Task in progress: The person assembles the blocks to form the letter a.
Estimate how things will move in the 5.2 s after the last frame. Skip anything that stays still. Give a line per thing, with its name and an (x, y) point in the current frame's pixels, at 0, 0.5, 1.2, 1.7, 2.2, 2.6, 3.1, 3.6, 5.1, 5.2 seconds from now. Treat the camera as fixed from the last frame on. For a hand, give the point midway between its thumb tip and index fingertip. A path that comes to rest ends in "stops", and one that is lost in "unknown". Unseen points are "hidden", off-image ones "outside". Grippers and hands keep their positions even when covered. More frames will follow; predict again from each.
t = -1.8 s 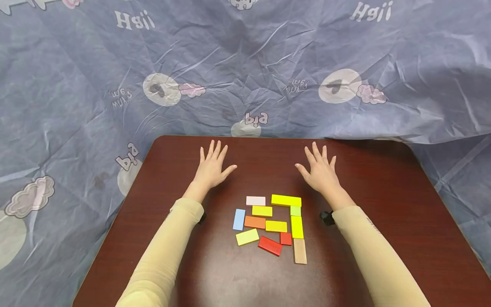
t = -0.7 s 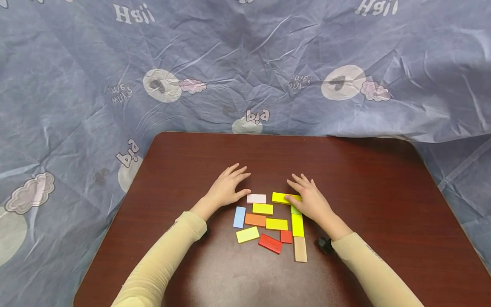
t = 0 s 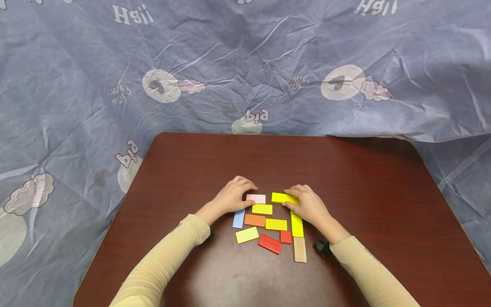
pink block: (256, 199) (256, 199) (258, 197) (256, 171) (255, 171) (255, 172) (255, 171) (254, 171) (259, 170) (263, 172)
long yellow block: (286, 199) (286, 199) (286, 199) (286, 200) (284, 194) (284, 168) stops
left hand: (262, 196) (261, 200) (262, 197) (259, 172) (260, 172) (260, 172) (260, 172) (259, 171) (264, 171) (268, 171)
right hand: (290, 198) (290, 199) (290, 199) (289, 199) (289, 194) (291, 170) (292, 167) stops

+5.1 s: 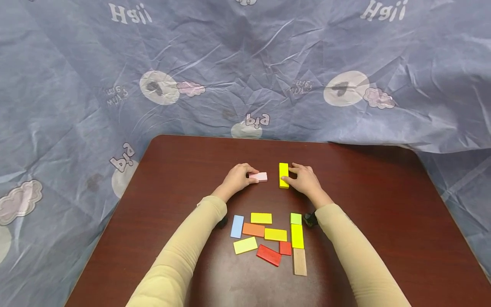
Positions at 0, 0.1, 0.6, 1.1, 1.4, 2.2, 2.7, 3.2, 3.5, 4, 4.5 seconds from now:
pink block: (259, 177) (263, 178) (267, 176) stops
yellow rectangular block: (262, 218) (262, 218) (262, 218) (262, 218) (262, 218) (262, 218) (262, 218) (262, 217) (260, 211) (248, 178) (252, 176)
left hand: (265, 177) (268, 177) (273, 176) (276, 177) (276, 177) (260, 174) (261, 206) (269, 218) (266, 210) (255, 178) (259, 176)

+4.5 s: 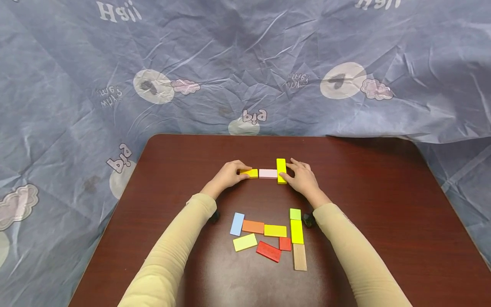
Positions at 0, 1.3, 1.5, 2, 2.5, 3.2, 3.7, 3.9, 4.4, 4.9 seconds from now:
small light green square block: (295, 214) (295, 214) (295, 214) (295, 214) (295, 214) (295, 214) (294, 218) (293, 214) (288, 197) (284, 189)
right hand: (290, 168) (289, 168) (287, 173) (288, 174) (291, 176) (301, 214) (300, 220) (298, 216) (292, 200) (288, 192)

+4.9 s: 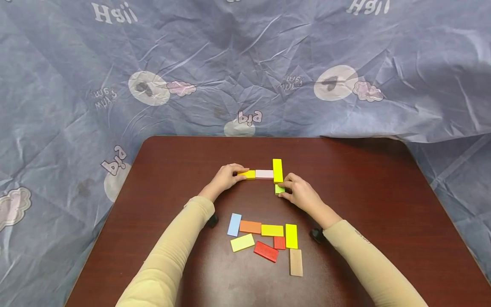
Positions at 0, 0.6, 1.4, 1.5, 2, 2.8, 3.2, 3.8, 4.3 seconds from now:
left hand: (253, 173) (253, 173) (253, 172) (253, 172) (253, 172) (256, 173) (266, 175) (266, 180) (266, 179)
right hand: (284, 192) (283, 190) (285, 179) stops

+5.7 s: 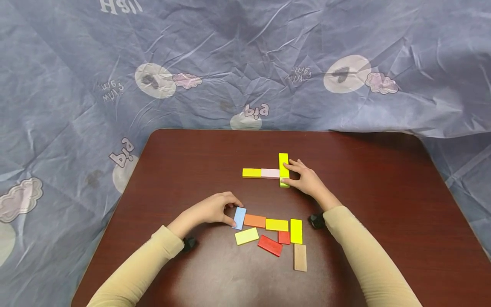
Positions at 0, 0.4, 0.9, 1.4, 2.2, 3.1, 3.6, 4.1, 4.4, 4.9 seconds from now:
light blue block: (239, 218) (238, 218) (233, 177) (237, 181) stops
orange block: (255, 221) (255, 221) (255, 221) (255, 221) (255, 221) (255, 221) (255, 221) (254, 220) (246, 206) (245, 202)
left hand: (246, 216) (243, 217) (238, 178) (241, 181) (243, 183) (243, 184) (255, 202) (259, 221) (252, 207) (251, 204)

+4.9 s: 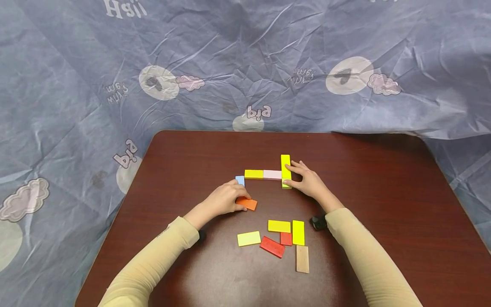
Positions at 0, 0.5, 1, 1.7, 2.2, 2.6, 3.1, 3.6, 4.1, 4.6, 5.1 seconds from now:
yellow rectangular block: (279, 226) (279, 226) (279, 226) (279, 227) (265, 208) stops
left hand: (254, 205) (252, 203) (261, 205) (285, 227) (272, 210) (270, 211) (244, 181) (246, 183) (244, 181) (251, 191) (250, 203)

